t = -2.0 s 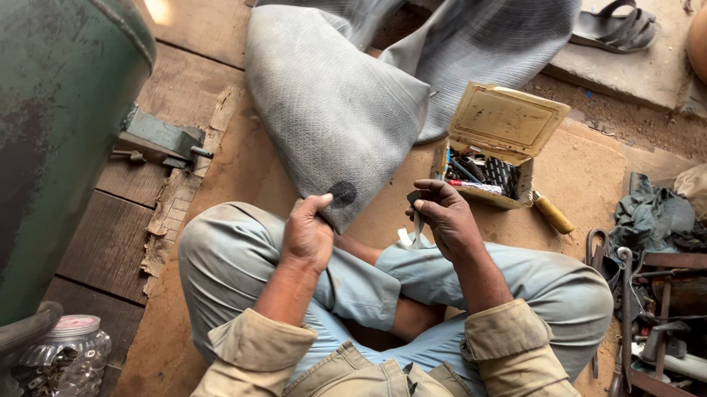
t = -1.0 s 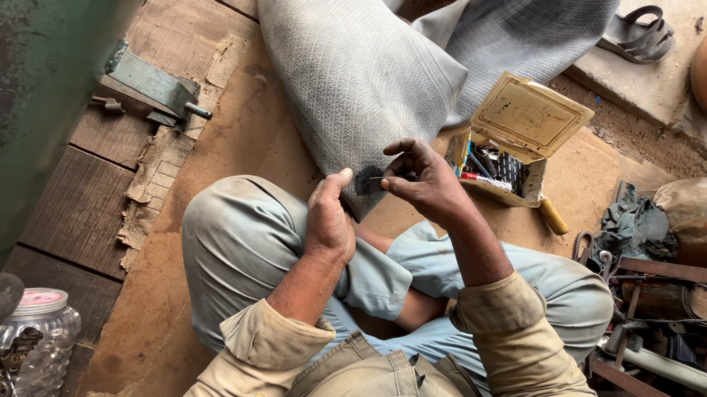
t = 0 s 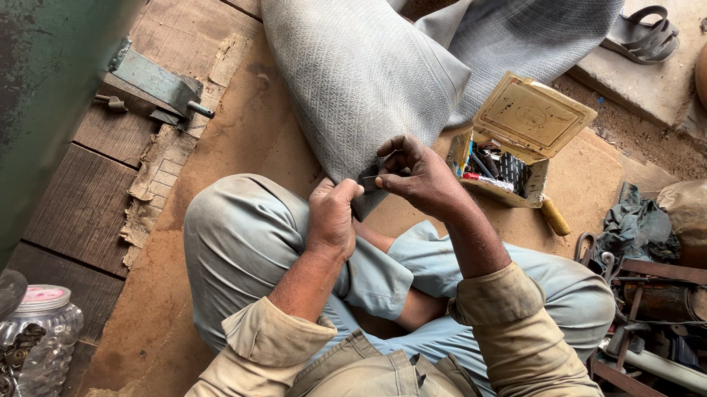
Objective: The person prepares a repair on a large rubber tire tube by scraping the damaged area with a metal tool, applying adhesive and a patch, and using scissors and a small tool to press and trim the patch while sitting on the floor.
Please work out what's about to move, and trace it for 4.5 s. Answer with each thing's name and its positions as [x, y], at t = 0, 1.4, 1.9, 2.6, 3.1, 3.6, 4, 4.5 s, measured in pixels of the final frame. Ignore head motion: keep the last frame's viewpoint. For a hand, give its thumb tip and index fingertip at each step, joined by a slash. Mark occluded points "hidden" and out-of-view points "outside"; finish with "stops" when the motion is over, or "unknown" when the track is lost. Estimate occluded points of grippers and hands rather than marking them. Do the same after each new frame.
black rubber patch strip with white backing: [389, 173] [395, 178] [394, 195] [396, 185] [398, 185] [398, 186] [389, 186] [387, 193]
left hand: [356, 186]/[357, 180] [363, 180]/[359, 168] [363, 178]/[360, 170] [364, 185]/[359, 173] [345, 169]/[353, 164] [347, 170]/[354, 164] [351, 176]/[354, 171] [351, 176]/[353, 170]
right hand: [378, 179]/[379, 155] [384, 186]/[389, 158] [381, 195]/[396, 170] [382, 187]/[396, 157] [383, 187]/[398, 157] [383, 189]/[398, 161] [378, 190]/[387, 180] [375, 191]/[387, 192]

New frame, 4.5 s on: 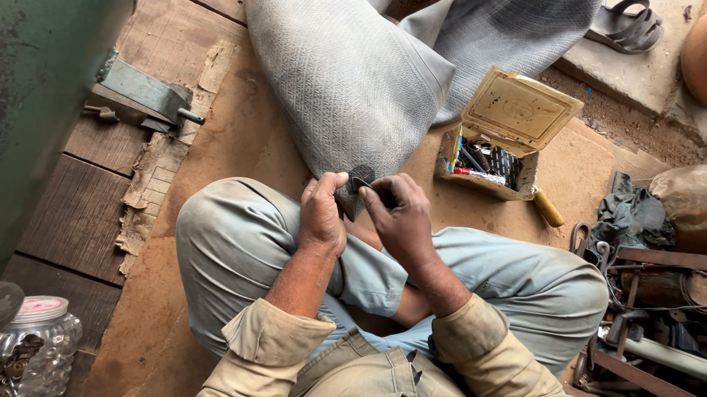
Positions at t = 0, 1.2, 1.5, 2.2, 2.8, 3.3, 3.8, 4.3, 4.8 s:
black rubber patch strip with white backing: [376, 191] [379, 181] [377, 181] [378, 181] [377, 178] [393, 188] [374, 171] [370, 168] [387, 176]
large scissors with brass handles: hidden hidden hidden hidden hidden hidden [552, 341] [583, 328] [564, 294]
left hand: [340, 176]/[342, 170] [356, 179]/[350, 165] [357, 178]/[347, 162] [358, 179]/[353, 167] [359, 177]/[340, 159] [379, 192]/[389, 172] [367, 180]/[364, 173] [363, 179]/[357, 174] [372, 185]/[371, 179]
right hand: [364, 190]/[375, 190] [373, 183]/[378, 178] [372, 182]/[377, 178] [373, 181]/[377, 177] [381, 184]/[383, 171] [423, 201]/[427, 179] [563, 329]/[564, 326] [575, 328]/[583, 323] [554, 300]/[557, 303]

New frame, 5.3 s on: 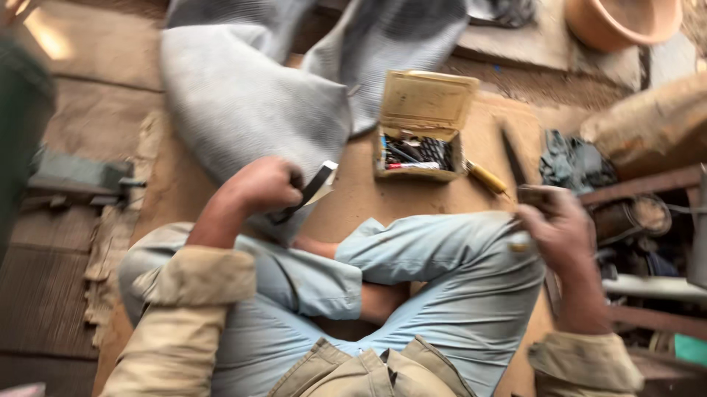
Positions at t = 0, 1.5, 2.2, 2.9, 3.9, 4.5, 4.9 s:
black rubber patch strip with white backing: [315, 185] [326, 174] [328, 176] [328, 176] [322, 169] [292, 132] [323, 165]
large scissors with brass handles: [519, 187] [370, 253] [319, 234] [324, 235] [323, 231] [350, 226] [350, 223]
left hand: [292, 200]/[298, 192] [295, 191]/[306, 184] [299, 189]/[311, 183] [296, 189]/[309, 184] [292, 187]/[303, 179] [285, 150]/[288, 140] [312, 181]/[317, 176]
right hand: [518, 206]/[523, 195] [365, 291]/[394, 274] [308, 268]/[335, 252] [312, 269]/[339, 258] [311, 262]/[338, 250] [347, 263]/[370, 249] [348, 197]/[350, 185]

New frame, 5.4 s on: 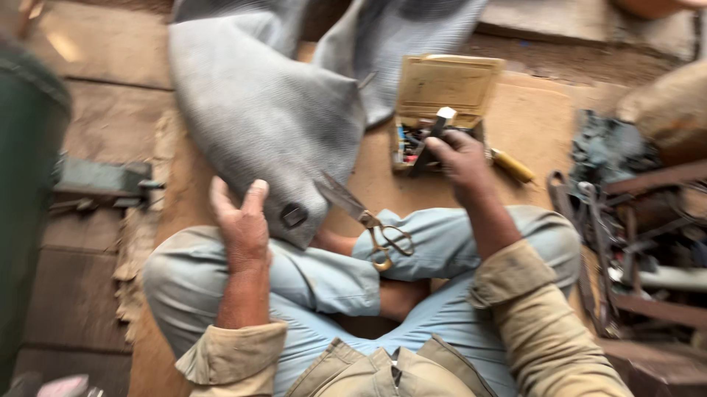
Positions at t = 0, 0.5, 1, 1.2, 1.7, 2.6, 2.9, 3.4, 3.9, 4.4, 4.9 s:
black rubber patch strip with white backing: [431, 143] [368, 147] [318, 113] stops
large scissors with brass handles: [368, 221] [368, 221] [368, 221] [358, 203] [353, 228] [351, 219] [352, 221] [347, 237] [349, 239] [352, 215] [351, 222]
left hand: [262, 182]/[225, 174] [261, 193]/[271, 180] [273, 198]/[277, 198] [274, 202]/[277, 202] [266, 201]/[281, 196] [265, 200]/[281, 196] [266, 201]/[282, 196] [264, 201]/[280, 196] [263, 202]/[279, 197] [260, 204]/[273, 199] [264, 203]/[280, 204]
right hand: [429, 142]/[423, 137] [369, 140]/[364, 139] [347, 188]/[361, 160] [345, 207]/[356, 177] [341, 217]/[342, 224] [315, 208]/[340, 216] [315, 208]/[336, 217] [323, 205]/[332, 229] [322, 207]/[335, 231] [312, 209]/[332, 216] [310, 221]/[329, 218]

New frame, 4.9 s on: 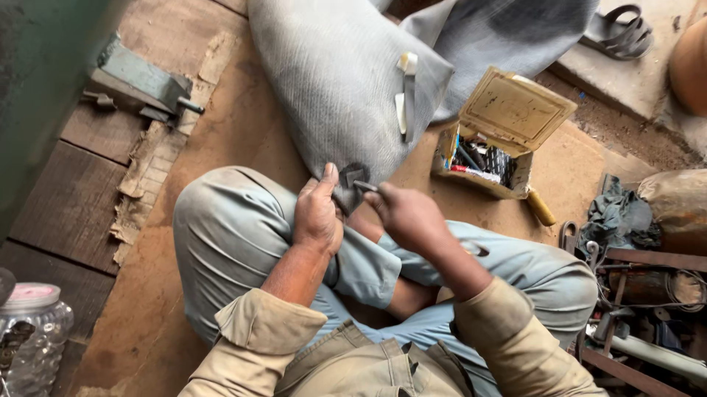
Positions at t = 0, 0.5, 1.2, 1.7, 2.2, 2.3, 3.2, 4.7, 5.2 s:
large scissors with brass handles: [411, 214] [401, 219] [403, 214] [392, 214] [398, 215] [406, 213] [415, 211] [407, 217] [394, 269]
right hand: [367, 199]/[384, 202] [357, 197]/[373, 204] [366, 187]/[378, 192] [353, 189]/[367, 194] [360, 187]/[371, 192] [366, 185]/[372, 191] [375, 184]/[383, 187] [371, 187]/[376, 194] [406, 198]/[412, 198]

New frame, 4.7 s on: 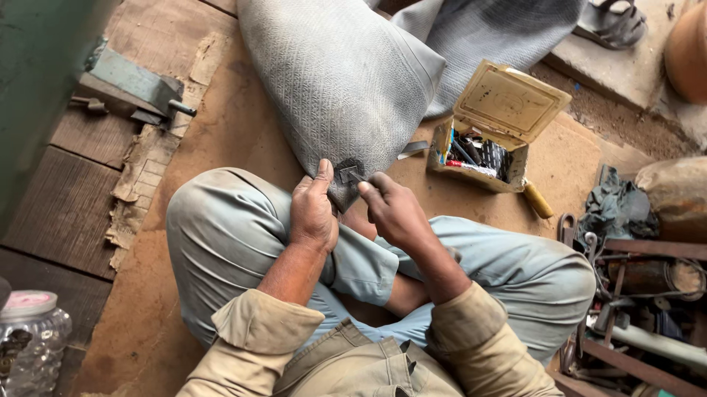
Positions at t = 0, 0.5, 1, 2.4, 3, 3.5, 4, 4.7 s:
black rubber patch strip with white backing: [412, 149] [412, 149] [403, 151] [396, 201] [376, 192] [387, 189] [395, 194] [397, 195]
large scissors with brass handles: [400, 214] [389, 267] stops
left hand: [319, 160]/[332, 166] [318, 159]/[332, 159] [317, 154]/[331, 151] [387, 190]/[386, 190] [347, 161]/[345, 153] [376, 171]/[372, 166] [382, 191]/[380, 196] [373, 186]/[376, 192]
right hand: [363, 185]/[369, 192] [399, 195]/[405, 195] [409, 158]/[411, 136] [398, 210]/[395, 194] [365, 195]/[365, 183] [394, 191]/[390, 187] [397, 197]/[393, 188] [392, 208]/[395, 196]

